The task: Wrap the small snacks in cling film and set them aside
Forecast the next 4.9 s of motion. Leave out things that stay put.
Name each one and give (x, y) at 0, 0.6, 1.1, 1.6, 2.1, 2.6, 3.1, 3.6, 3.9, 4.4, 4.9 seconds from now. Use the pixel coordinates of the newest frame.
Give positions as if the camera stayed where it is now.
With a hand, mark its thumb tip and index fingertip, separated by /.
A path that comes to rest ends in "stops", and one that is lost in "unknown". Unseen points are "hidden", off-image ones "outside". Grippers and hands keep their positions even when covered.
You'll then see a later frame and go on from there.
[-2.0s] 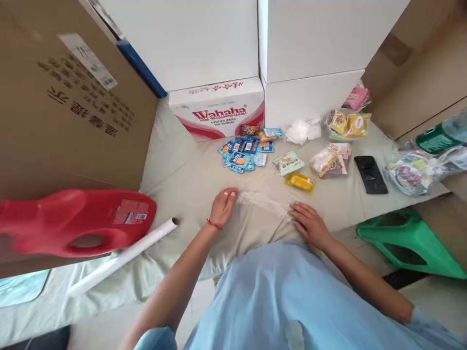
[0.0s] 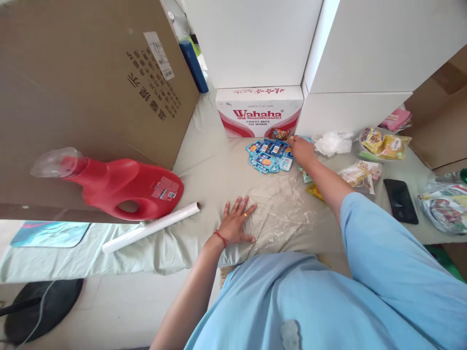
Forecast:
clear cling film sheet: (277, 222) (277, 222) (277, 222) (277, 222) (277, 222) (277, 222) (275, 232) (257, 213) (255, 213) (257, 199) (254, 201)
small orange cracker packet: (290, 143) (278, 183) (311, 200) (273, 209) (273, 209) (269, 210) (275, 210) stops
right hand: (292, 145)/(289, 145) (291, 179)/(294, 178) (322, 197)/(328, 199) (288, 204)/(290, 204) (281, 213)/(271, 204) (279, 213)/(268, 205) (310, 234)/(304, 232) (298, 195)/(295, 196) (290, 197)/(285, 195) (269, 183)/(264, 171) (272, 197)/(272, 200)

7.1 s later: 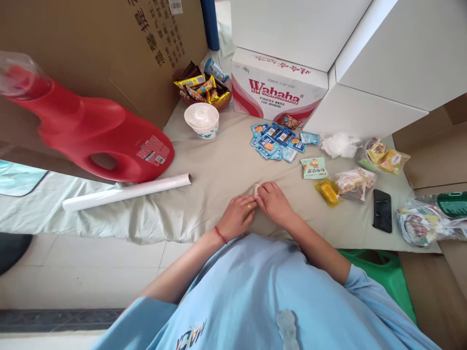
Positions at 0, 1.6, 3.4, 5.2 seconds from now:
clear cling film sheet: (258, 192) (330, 166) hidden hidden
small orange cracker packet: (258, 192) (330, 165) (335, 166) (335, 166)
white paper bowl: (202, 120) (202, 120) (204, 123) (268, 205)
crumpled white plastic wad: (340, 145) (340, 145) (340, 145) (339, 154)
left hand: (253, 212)/(261, 207) (216, 216)/(218, 211) (212, 136)/(211, 137) (252, 220)/(262, 218)
right hand: (256, 197)/(257, 194) (332, 159)/(332, 157) (380, 230)/(381, 220) (346, 160)/(336, 157)

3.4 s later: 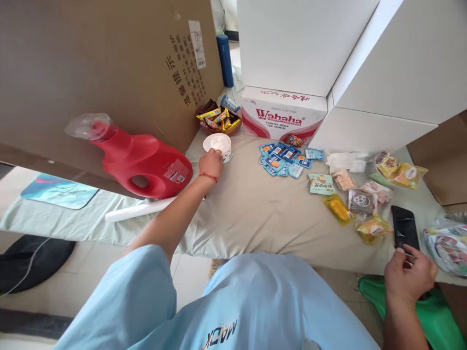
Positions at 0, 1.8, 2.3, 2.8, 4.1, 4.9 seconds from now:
white paper bowl: (217, 147) (274, 220) (268, 224) (279, 221) hidden hidden
left hand: (224, 156)/(223, 157) (259, 235)/(269, 233) (254, 243)/(264, 238) (265, 241)/(275, 239) (218, 234)/(216, 227) (240, 139)/(231, 130)
right hand: (401, 251)/(402, 239) (349, 174)/(341, 171) (349, 142)/(342, 158) (348, 186)/(349, 178) (457, 127)/(453, 149) (328, 244)/(326, 238)

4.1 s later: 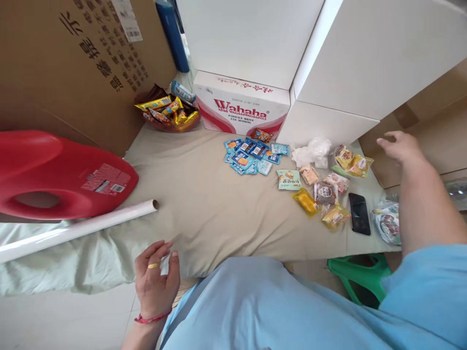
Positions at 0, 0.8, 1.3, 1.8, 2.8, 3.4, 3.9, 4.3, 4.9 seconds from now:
pink translucent plate: (171, 117) (172, 117) (198, 177) (258, 174) (226, 207) (219, 222) (208, 223) (211, 221) (222, 214)
bunch of assorted colorful snacks: (167, 108) (168, 109) (197, 170) (253, 171) (250, 154) stops
wrapped bundle of yellow cakes: (352, 161) (352, 161) (352, 161) (352, 161) (352, 161) (354, 159) (366, 147) stops
pink and white snack packet: (336, 182) (336, 182) (336, 182) (336, 182) (336, 182) (336, 182) (336, 182) (336, 182) (349, 175)
left hand: (176, 251)/(173, 243) (200, 135)/(189, 124) (207, 200)/(206, 203) (229, 166)/(223, 173) (200, 227)/(196, 224) (205, 257)/(205, 251) unknown
right hand: (395, 123)/(393, 141) (299, 237)/(297, 232) (299, 237)/(297, 232) (300, 237)/(297, 232) (324, 217)/(320, 215) (340, 167)/(339, 165) (363, 162)/(365, 154) (345, 172)/(344, 177) (348, 174)/(357, 174)

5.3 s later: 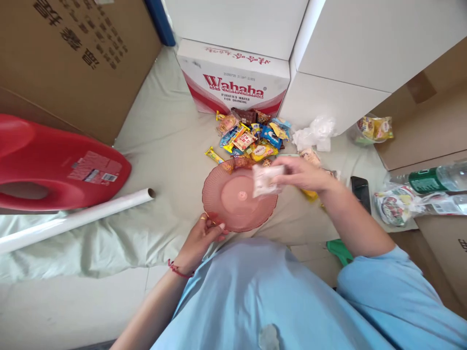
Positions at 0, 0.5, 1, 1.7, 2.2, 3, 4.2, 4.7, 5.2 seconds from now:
small orange cracker packet: (310, 157) (310, 157) (310, 157) (308, 157) (304, 149) (224, 190) (218, 188) stops
crumpled white plastic wad: (314, 133) (314, 133) (303, 132) stops
pink and white snack packet: (267, 180) (237, 199) (237, 199) (237, 199) (237, 199) (237, 199) (243, 203) (243, 203) (235, 202)
brown snack packet with white label: (326, 177) (326, 177) (326, 177) (326, 177) (326, 177) (326, 177) (325, 177) (294, 188) (247, 203)
left hand: (225, 222)/(220, 218) (191, 229)/(183, 222) (193, 232)/(191, 227) (193, 231)/(192, 227) (189, 231)/(191, 228) (189, 232)/(191, 229) (242, 219)/(248, 216) (242, 220)/(250, 214) (243, 221)/(249, 219)
right hand: (273, 182)/(269, 173) (269, 158)/(265, 145) (298, 141)/(304, 128) (307, 160)/(313, 161) (305, 161)/(304, 156) (233, 190)/(232, 185) (324, 178)/(328, 179) unknown

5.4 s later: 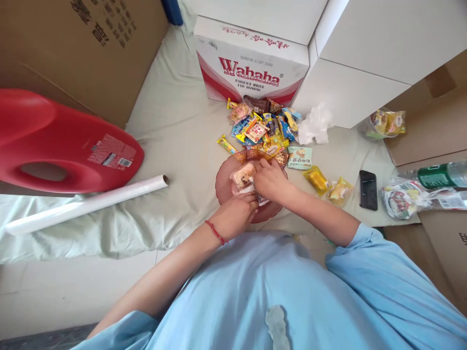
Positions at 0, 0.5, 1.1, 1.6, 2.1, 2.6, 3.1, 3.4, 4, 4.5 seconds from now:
pale green snack packet: (300, 157) (300, 157) (302, 155) (266, 168) (238, 185) (246, 179) (247, 180) (246, 180) (242, 183) (243, 184)
bright yellow snack packet: (316, 179) (316, 179) (316, 179) (316, 179) (316, 179) (311, 177) (320, 173) (295, 162) (286, 148) (275, 139)
left hand: (257, 208)/(259, 213) (258, 206)/(263, 196) (258, 205)/(264, 195) (248, 204)/(257, 198) (240, 199)/(247, 193) (250, 195)/(257, 180) (251, 197)/(256, 181) (251, 196)/(258, 181) (247, 204)/(252, 187) (247, 205)/(252, 187)
right hand: (255, 179)/(254, 178) (308, 150)/(313, 153) (302, 155)/(308, 150) (267, 168)/(267, 159) (245, 182)/(239, 173) (307, 184)/(314, 166) (313, 175)/(314, 165) (288, 168)/(287, 154) (282, 154)/(287, 137) (271, 146)/(277, 124)

